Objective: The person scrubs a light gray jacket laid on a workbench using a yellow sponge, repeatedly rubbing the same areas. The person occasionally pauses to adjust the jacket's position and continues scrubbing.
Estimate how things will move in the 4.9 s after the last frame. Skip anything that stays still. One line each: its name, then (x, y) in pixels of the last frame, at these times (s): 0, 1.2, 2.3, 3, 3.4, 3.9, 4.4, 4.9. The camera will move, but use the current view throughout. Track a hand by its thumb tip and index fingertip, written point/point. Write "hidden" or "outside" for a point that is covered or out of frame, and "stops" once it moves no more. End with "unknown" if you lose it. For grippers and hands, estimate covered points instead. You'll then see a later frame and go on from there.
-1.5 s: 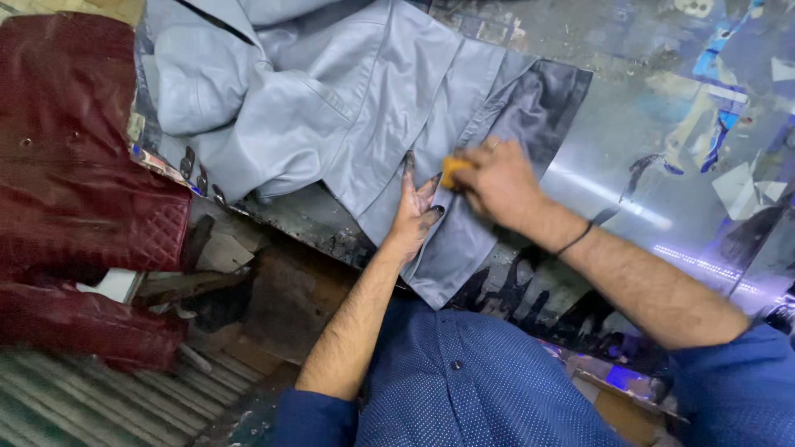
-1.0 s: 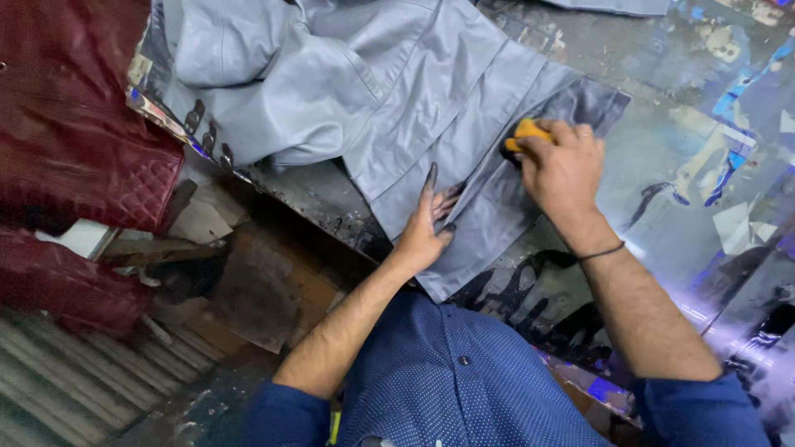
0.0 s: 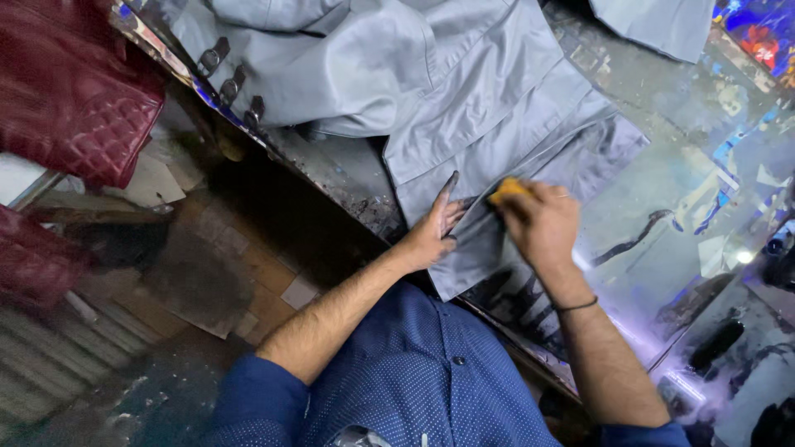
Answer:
yellow sponge: (508, 191) (494, 210) (438, 273) (453, 234) (452, 254) (523, 270) (489, 263) (507, 228)
left hand: (454, 245)/(456, 175) (435, 236)/(450, 213) (424, 245)/(444, 199) (428, 221)/(437, 181) (427, 221)/(436, 186) (435, 288)/(447, 252) (435, 283)/(447, 237) (445, 264)/(446, 243)
right hand: (506, 210)/(510, 195) (473, 229)/(473, 217) (435, 291)/(432, 276) (454, 258)/(447, 241) (454, 281)/(447, 258) (498, 290)/(504, 280) (489, 286)/(482, 273) (507, 256)/(501, 234)

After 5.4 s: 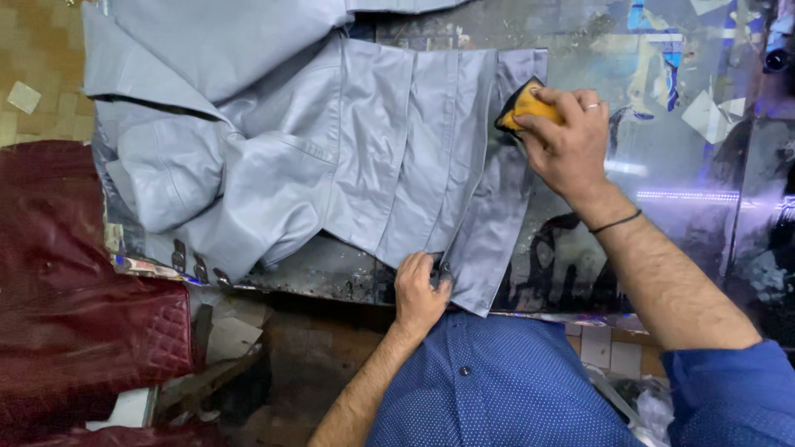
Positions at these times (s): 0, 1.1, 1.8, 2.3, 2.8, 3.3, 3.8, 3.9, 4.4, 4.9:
yellow sponge: (528, 108) (468, 182) (496, 68) (500, 52) (711, 188) (707, 199) stops
light gray leather jacket: (304, 124) (301, 112) (302, 109) (303, 108) (300, 101) (301, 103) (322, 112) (343, 111) (342, 113) (330, 137)
left hand: (444, 276)/(434, 261) (459, 223)/(448, 204) (449, 210)/(444, 208) (447, 212)/(442, 212) (469, 257)/(467, 217) (429, 292)/(435, 260) (476, 251)/(479, 241) (501, 260)/(504, 253) (394, 253)/(374, 250) (335, 267)/(316, 265)
right hand: (513, 147)/(510, 136) (489, 194)/(470, 179) (512, 94)/(501, 84) (509, 75)/(504, 62) (691, 203)/(724, 188) (561, 62)/(589, 18) outside outside (540, 102)/(538, 67) (458, 212)/(472, 151)

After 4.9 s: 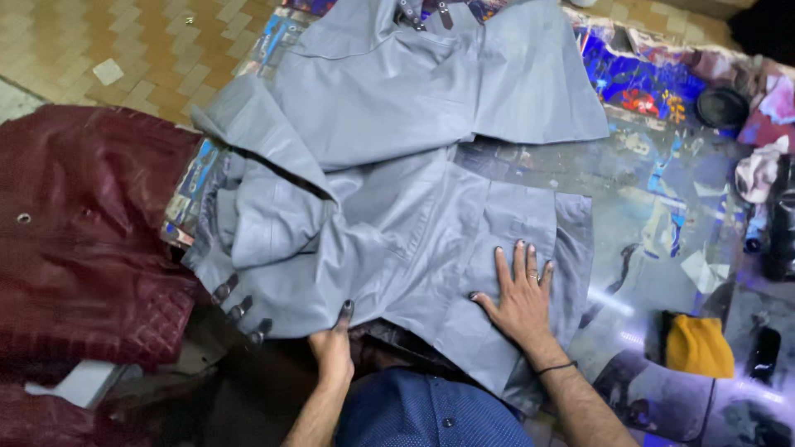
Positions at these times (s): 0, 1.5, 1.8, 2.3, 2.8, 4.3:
yellow sponge: (697, 344) (697, 344) (697, 344) (697, 344) (697, 344) outside
light gray leather jacket: (391, 199) (387, 178) (377, 181) (374, 184) (375, 181) (393, 182)
left hand: (350, 309)/(332, 302) (473, 253)/(489, 224) (457, 239)/(469, 215) (454, 243)/(471, 218) (456, 243)/(472, 221) (543, 274)/(522, 233)
right hand: (475, 296)/(503, 249) (484, 331)/(493, 305) (480, 326)/(487, 302) (499, 264)/(486, 254) (494, 297)/(470, 266) (760, 402)/(775, 392)

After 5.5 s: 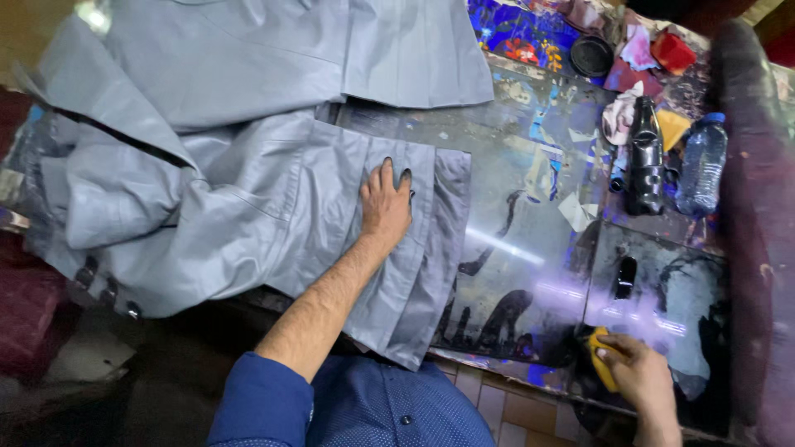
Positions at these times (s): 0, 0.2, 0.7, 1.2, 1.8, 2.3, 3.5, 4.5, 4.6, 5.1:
yellow sponge: (601, 355) (550, 279) (447, 161) (458, 164) (417, 152) (406, 180) (403, 172) (399, 154) (392, 158) (388, 207)
left hand: (404, 198)/(408, 174) (398, 195)/(404, 173) (384, 171)/(394, 154) (404, 198)/(400, 168) (395, 185)/(394, 159) (395, 171)/(395, 153) (379, 181)/(381, 150) (365, 194)/(356, 136) (365, 190)/(357, 133) (366, 185)/(360, 137)
right hand: (598, 350)/(603, 336) (570, 278)/(571, 258) (462, 162)/(468, 146) (451, 190)/(454, 175) (423, 166)/(421, 155) (424, 193)/(419, 181) (407, 193)/(401, 182) (399, 175)/(396, 161) (392, 177)/(390, 166) (394, 227)/(390, 211)

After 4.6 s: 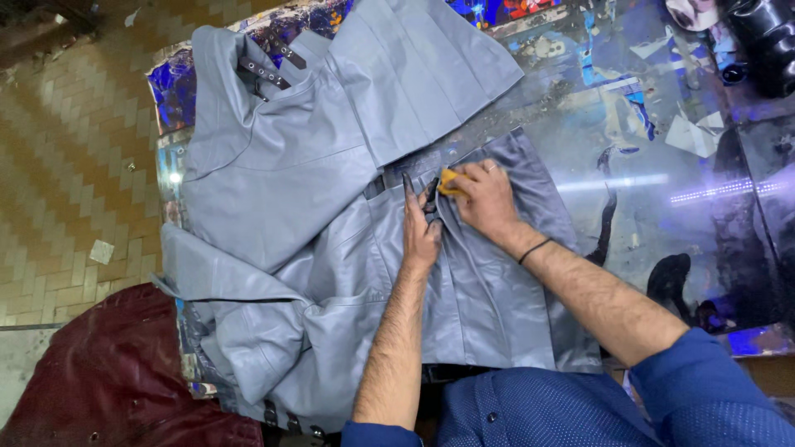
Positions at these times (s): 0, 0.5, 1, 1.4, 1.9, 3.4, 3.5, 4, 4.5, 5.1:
yellow sponge: (448, 183) (470, 229) (486, 147) (466, 222) (435, 215) (486, 188) (488, 250) (478, 209) (484, 168) (481, 197)
light gray leather jacket: (338, 233) (342, 229) (344, 232) (341, 233) (331, 234) (339, 247) stops
left hand: (439, 220)/(403, 174) (438, 218)/(408, 176) (473, 262)/(460, 234) (465, 263)/(450, 240) (457, 269)/(415, 246) (501, 290)/(460, 273) (501, 289)/(460, 273) (500, 289)/(461, 272) (490, 299)/(475, 282) (489, 297)/(459, 286)
right hand: (457, 196)/(450, 187) (485, 243)/(473, 230) (496, 172)/(482, 164) (484, 215)/(470, 210) (457, 226)/(438, 222) (516, 213)/(490, 209) (506, 232)/(484, 235) (501, 211)/(480, 216) (497, 190)/(480, 181) (489, 227)/(479, 219)

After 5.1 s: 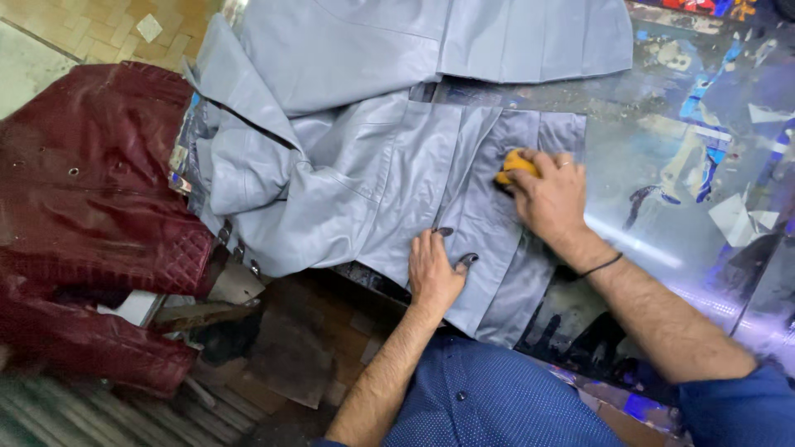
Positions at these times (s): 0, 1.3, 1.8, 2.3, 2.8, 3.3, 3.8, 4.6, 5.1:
yellow sponge: (515, 169) (519, 179) (479, 237) (501, 252) (534, 139) (501, 190) (457, 224) (479, 231) (492, 272)
light gray leather jacket: (360, 134) (360, 132) (365, 139) (365, 141) (366, 131) (367, 128) (367, 129) (372, 130) (377, 128)
left hand: (463, 260)/(444, 235) (460, 280)/(447, 252) (480, 285)/(443, 247) (487, 281)/(448, 243) (501, 255)/(459, 218) (457, 251)/(451, 228) (457, 266)/(418, 210) (457, 276)/(431, 213) (463, 285)/(443, 228)
right hand: (504, 200)/(500, 186) (529, 205)/(513, 191) (497, 245)/(475, 241) (525, 258)/(506, 249) (538, 172)/(521, 160) (511, 219)/(493, 204) (473, 238)/(454, 227) (477, 261)/(463, 245) (516, 277)/(497, 260)

